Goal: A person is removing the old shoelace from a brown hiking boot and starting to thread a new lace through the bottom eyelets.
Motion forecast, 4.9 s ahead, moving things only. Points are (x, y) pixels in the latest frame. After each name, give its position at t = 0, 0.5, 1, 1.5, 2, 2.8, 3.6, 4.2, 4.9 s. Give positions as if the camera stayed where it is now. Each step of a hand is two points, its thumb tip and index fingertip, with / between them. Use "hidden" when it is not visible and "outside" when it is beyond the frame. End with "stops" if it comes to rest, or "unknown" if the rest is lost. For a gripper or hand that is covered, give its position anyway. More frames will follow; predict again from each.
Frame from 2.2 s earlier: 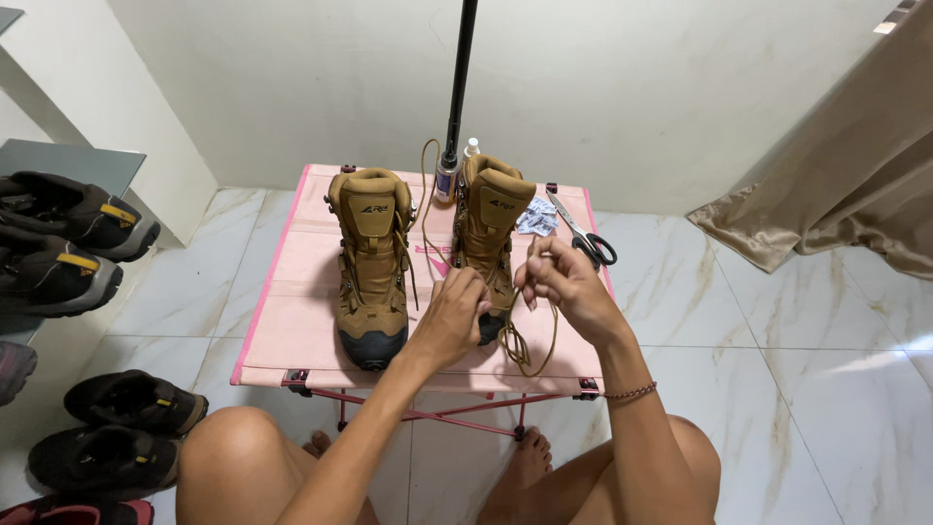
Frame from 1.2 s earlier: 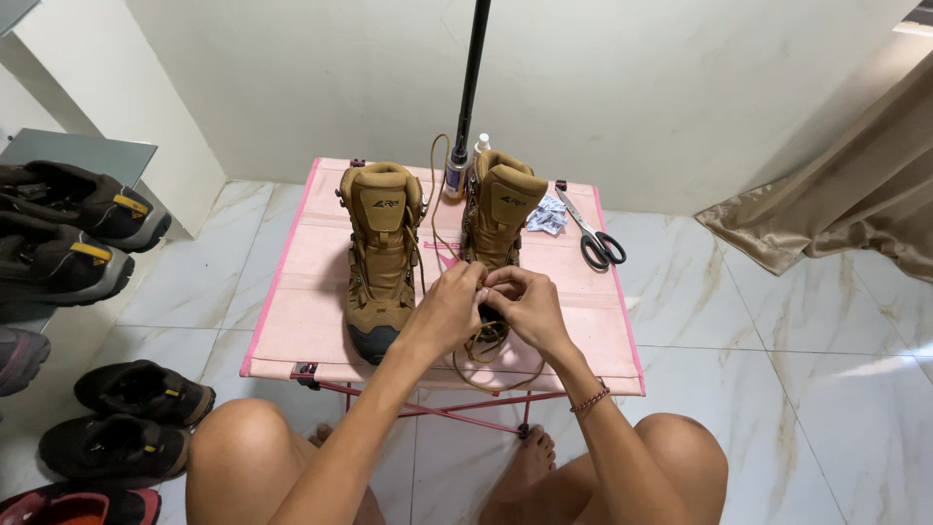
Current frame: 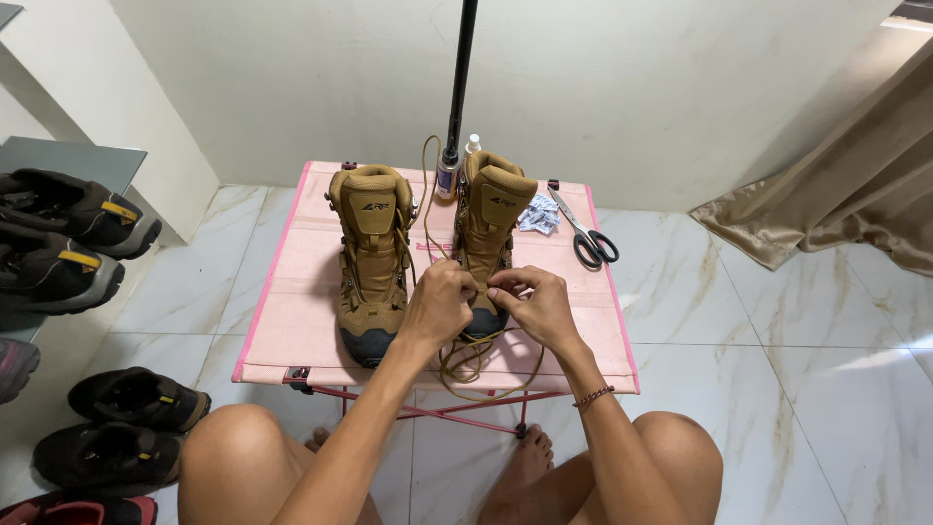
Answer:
brown shoelace: (478, 344) (479, 343) (480, 344) (511, 308) (502, 329) (506, 313) stops
left hand: (466, 293)/(474, 296) (466, 294)/(479, 294) (474, 292)/(490, 283) (514, 277)/(517, 246) (482, 296)/(493, 291) (494, 301)/(491, 301) (498, 294)/(500, 301) (501, 306)/(493, 295) (495, 293)/(493, 298)
right hand: (491, 291)/(489, 278) (490, 294)/(490, 280) (496, 289)/(495, 284) (545, 248)/(541, 246) (507, 281)/(505, 271) stops

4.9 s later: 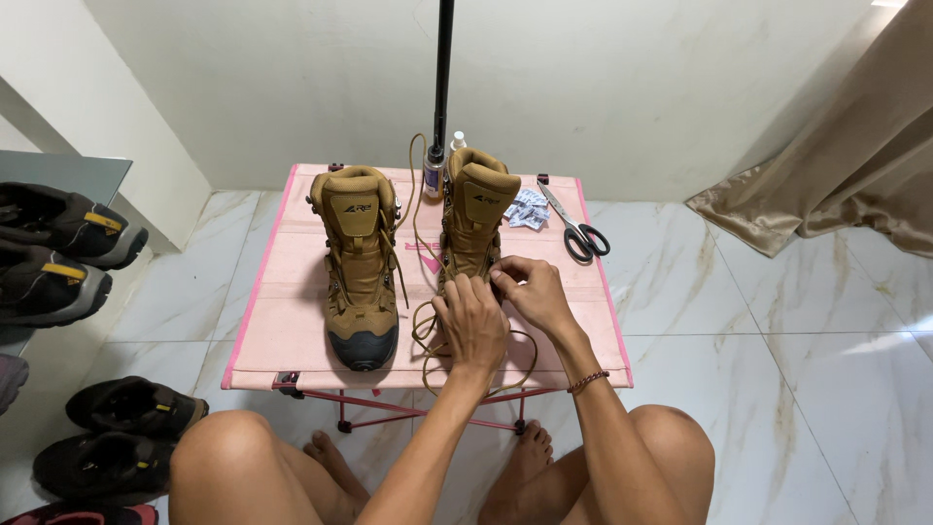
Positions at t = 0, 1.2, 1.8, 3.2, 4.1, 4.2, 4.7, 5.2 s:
brown shoelace: (503, 314) (500, 307) (499, 308) (507, 262) (513, 274) (514, 260) (507, 266) (511, 258)
left hand: (484, 291)/(483, 296) (491, 295)/(481, 287) (485, 296)/(481, 292) (503, 299)/(492, 287) stops
right hand: (495, 274)/(491, 269) (486, 269)/(487, 270) (487, 270)/(487, 273) (536, 217)/(532, 224) (511, 249)/(514, 249) (538, 226)/(538, 229) (494, 265)/(504, 270) (525, 229)/(525, 239)

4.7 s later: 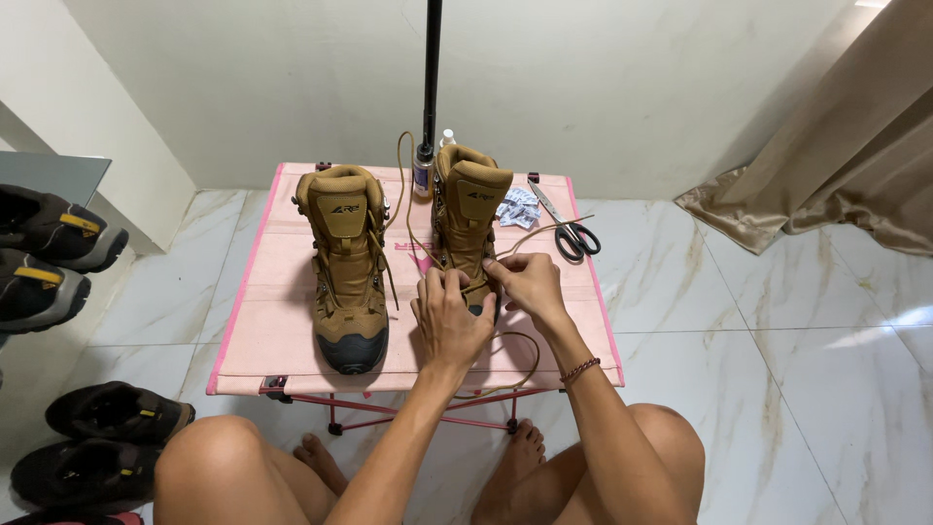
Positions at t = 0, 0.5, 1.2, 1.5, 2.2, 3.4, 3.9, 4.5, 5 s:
left hand: (491, 300)/(468, 287) (493, 302)/(466, 287) (490, 300)/(465, 287) (492, 302)/(466, 288) (494, 307)/(467, 287) (495, 311)/(465, 271) stops
right hand: (482, 265)/(493, 270) (514, 228)/(514, 239) (482, 266)/(491, 267) (535, 223)/(533, 227) (510, 239)/(510, 244) (519, 227)/(520, 237) (496, 259)/(497, 263) (486, 266)/(492, 267) (522, 223)/(522, 231)

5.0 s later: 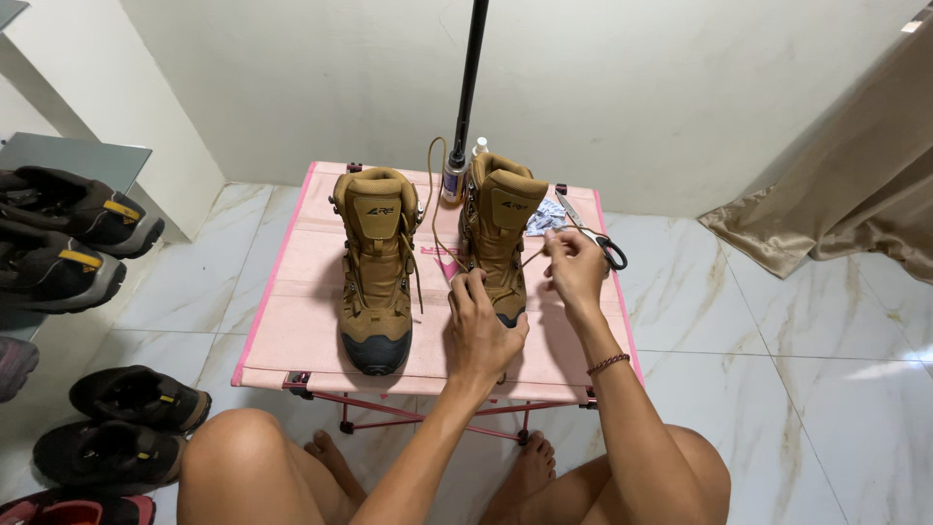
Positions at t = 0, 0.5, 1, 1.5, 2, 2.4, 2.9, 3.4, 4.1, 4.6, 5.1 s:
brown shoelace: (523, 265) (524, 269) (515, 271) (524, 269) (524, 272) (521, 268) (503, 284) (498, 286) (498, 287) (498, 287) (520, 246)
left hand: (520, 322)/(484, 273) (523, 323)/(487, 273) (521, 324)/(487, 275) (521, 329)/(489, 284) (521, 333)/(482, 272) (519, 335)/(472, 274) (467, 270)/(470, 278) (445, 249)/(451, 255) (465, 265)/(468, 275) (458, 257)/(462, 262) (463, 159)/(488, 171)
right hand: (548, 233)/(547, 241) (543, 245)/(539, 255) (507, 266)/(518, 273) (557, 230)/(557, 241) (534, 248)/(529, 259) (557, 233)/(550, 242) (525, 262)/(523, 264) (526, 258)/(521, 264) (517, 267)/(519, 266) (521, 263)/(516, 273) (552, 192)/(535, 194)

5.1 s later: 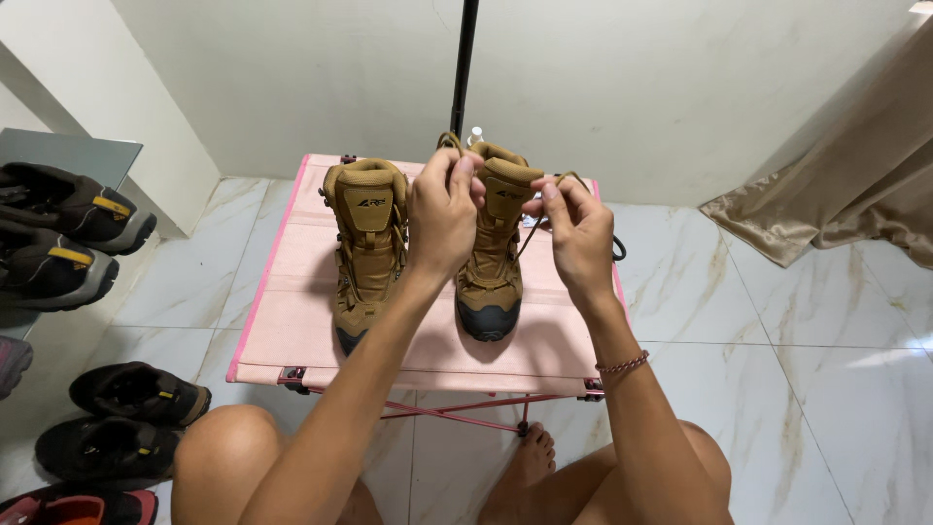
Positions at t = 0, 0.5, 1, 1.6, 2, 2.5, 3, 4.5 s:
brown shoelace: (518, 241) (534, 167) (500, 171) (517, 86) (486, 101) (541, 250) (527, 254) (518, 265)
left hand: (457, 152)/(483, 164) outside/(516, 4) (483, 90)/(497, 86) outside outside (437, 168)/(448, 171) (461, 268)/(457, 277) (466, 267)/(460, 268)
right hand: (549, 185)/(533, 186) (545, 51)/(522, 73) (505, 127)/(492, 123) outside (512, 83)/(501, 94) (568, 280)/(563, 286) (472, 291)/(493, 266) (514, 269)/(519, 265)

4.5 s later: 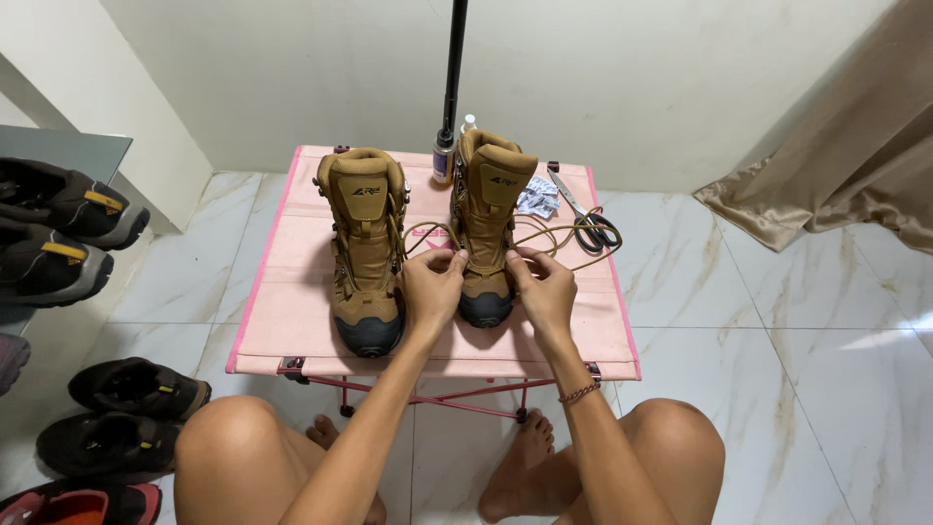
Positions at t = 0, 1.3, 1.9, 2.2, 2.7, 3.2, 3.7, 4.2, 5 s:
left hand: (464, 254)/(458, 255) (485, 281)/(491, 274) (465, 273)/(478, 272) (444, 257)/(453, 251) (447, 234)/(453, 241) (454, 254)/(453, 247) (491, 277)/(494, 273) (472, 268)/(472, 259) (461, 253)/(460, 264)
right hand: (512, 255)/(517, 252) (509, 266)/(511, 256) (494, 272)/(508, 261) (496, 271)/(509, 263) (468, 285)/(510, 250) (487, 267)/(513, 249) (504, 245)/(513, 236) (501, 246)/(509, 242) (488, 275)/(486, 269)

